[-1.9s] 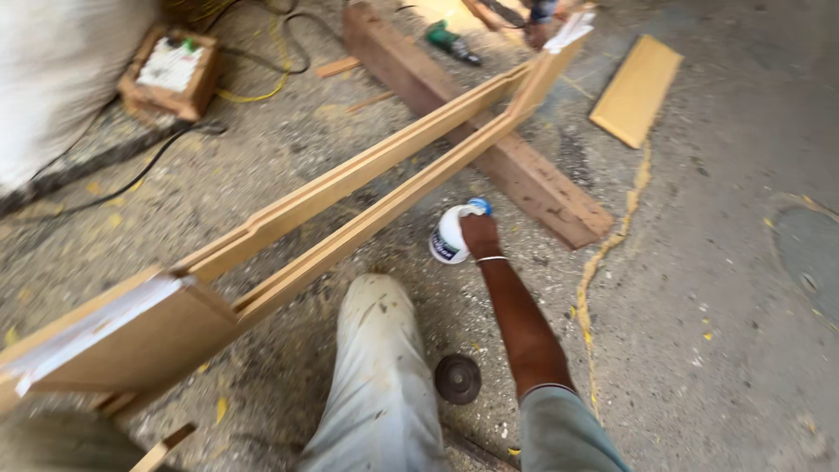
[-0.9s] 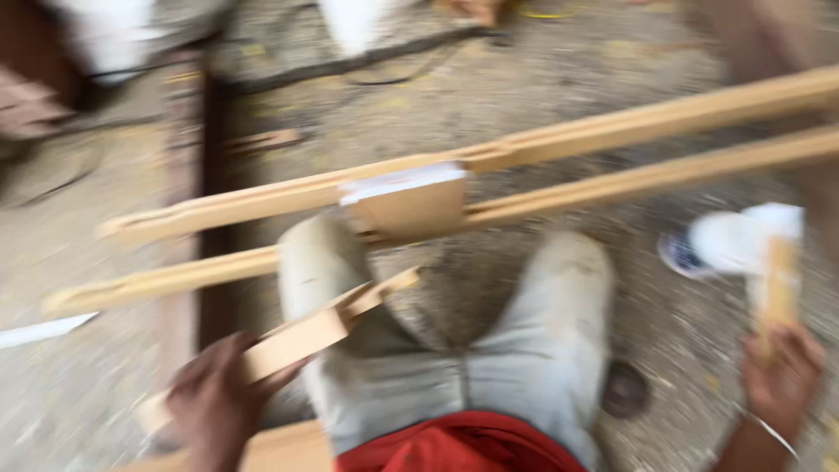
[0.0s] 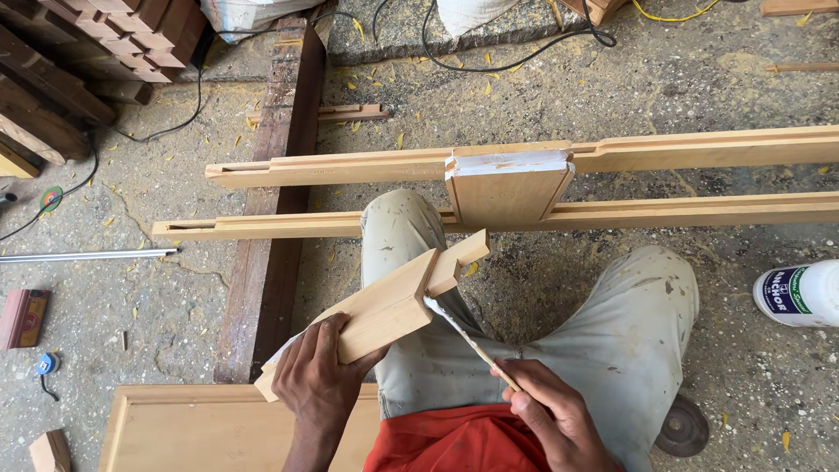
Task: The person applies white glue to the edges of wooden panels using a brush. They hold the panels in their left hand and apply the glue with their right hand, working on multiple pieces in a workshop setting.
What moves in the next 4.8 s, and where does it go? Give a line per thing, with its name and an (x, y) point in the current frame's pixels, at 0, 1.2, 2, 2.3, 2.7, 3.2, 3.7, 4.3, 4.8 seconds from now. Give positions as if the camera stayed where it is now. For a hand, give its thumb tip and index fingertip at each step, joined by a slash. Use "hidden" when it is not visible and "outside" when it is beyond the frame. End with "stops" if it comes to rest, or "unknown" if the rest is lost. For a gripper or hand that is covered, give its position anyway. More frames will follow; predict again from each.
flat wooden glue stick: (475, 346) (469, 362) (484, 342) (479, 333) (486, 327) (479, 323) (488, 318) (496, 318) (485, 349)
small wooden panel with notched tenons: (367, 321) (366, 319) (348, 299) (358, 314) (363, 320) (353, 328) (348, 329) (354, 329) (365, 330)
left hand: (389, 343)/(341, 320) (386, 348)/(338, 320) (355, 325)/(310, 312) (367, 335)/(320, 321) (372, 345)/(326, 325) (366, 345)/(321, 324) (362, 349)/(319, 325) (365, 353)/(322, 328) (377, 352)/(329, 330)
right hand: (519, 396)/(498, 370) (514, 408)/(496, 379) (532, 394)/(514, 364) (539, 388)/(518, 347) (542, 375)/(520, 338) (524, 373)/(509, 330) (528, 360)/(514, 324) (532, 366)/(521, 328) (543, 402)/(522, 356)

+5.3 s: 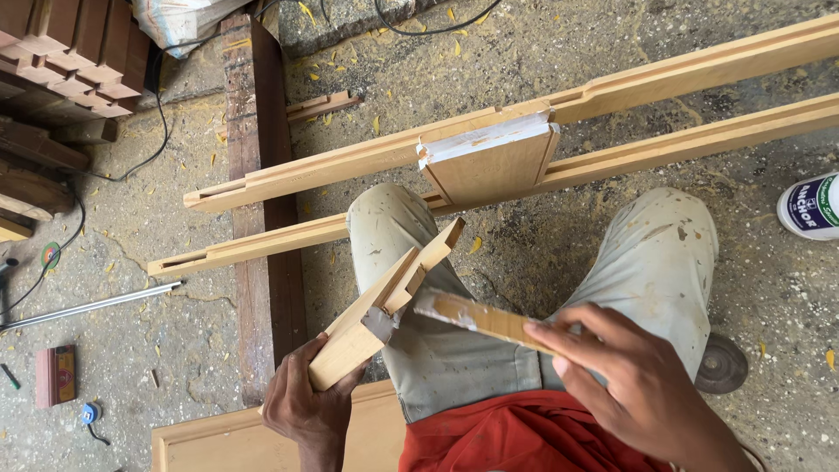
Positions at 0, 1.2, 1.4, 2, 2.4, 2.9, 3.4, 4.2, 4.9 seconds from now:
flat wooden glue stick: (490, 321) (512, 287) (508, 291) (458, 335) (458, 338) (469, 341) (471, 329) (543, 347) (531, 374)
small wooden panel with notched tenons: (358, 334) (341, 333) (329, 315) (322, 345) (321, 339) (319, 339) (317, 340) (365, 322) (385, 324)
left hand: (374, 358)/(321, 343) (338, 362)/(302, 347) (281, 333)/(271, 336) (251, 305)/(284, 312) (253, 302)/(290, 317) (255, 302)/(283, 307) (253, 301)/(284, 300) (393, 346)/(355, 323) (418, 352)/(420, 325)
right hand: (553, 363)/(521, 324) (560, 324)/(538, 293) (565, 323)/(538, 312) (495, 377)/(482, 336) (492, 382)/(479, 340) (500, 383)/(489, 340) (498, 379)/(487, 336) (618, 386)/(558, 370) (563, 410)/(536, 373)

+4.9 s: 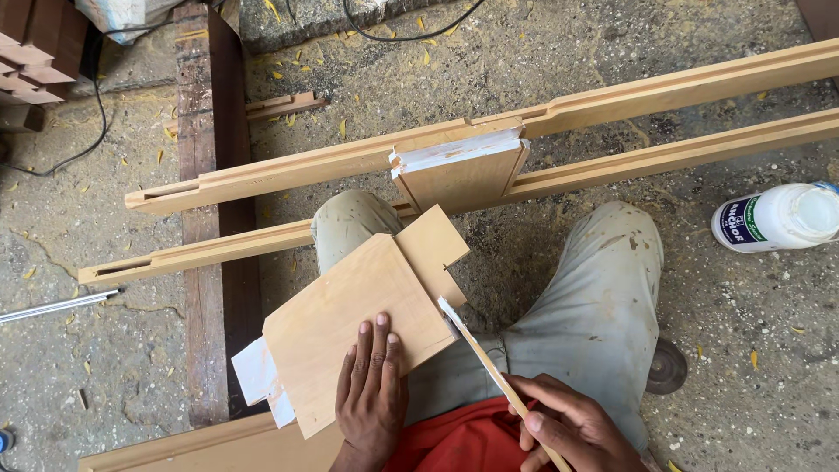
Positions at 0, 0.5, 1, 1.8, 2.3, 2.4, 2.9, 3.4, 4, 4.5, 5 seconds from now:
flat wooden glue stick: (499, 380) (476, 363) (465, 314) (439, 326) (464, 313) (461, 312) (461, 307) (476, 358) (529, 282) (468, 284) (732, 257)
left hand: (387, 359)/(391, 331) (392, 361)/(394, 333) (390, 360)/(394, 333) (392, 360)/(393, 334) (388, 360)/(393, 332) (388, 361)/(393, 333) (390, 361)/(395, 336) (389, 362)/(394, 337) (387, 357)/(393, 339) (392, 358)/(395, 335) (395, 337)/(394, 325)
right hand: (530, 415)/(504, 379) (507, 403)/(482, 369) (477, 373)/(477, 325) (458, 384)/(453, 335) (478, 325)/(462, 304) (474, 325)/(458, 304) (486, 323)/(464, 305) (497, 380)/(478, 353) (564, 350)/(557, 312) (485, 347)/(492, 305) (740, 331)/(746, 296)

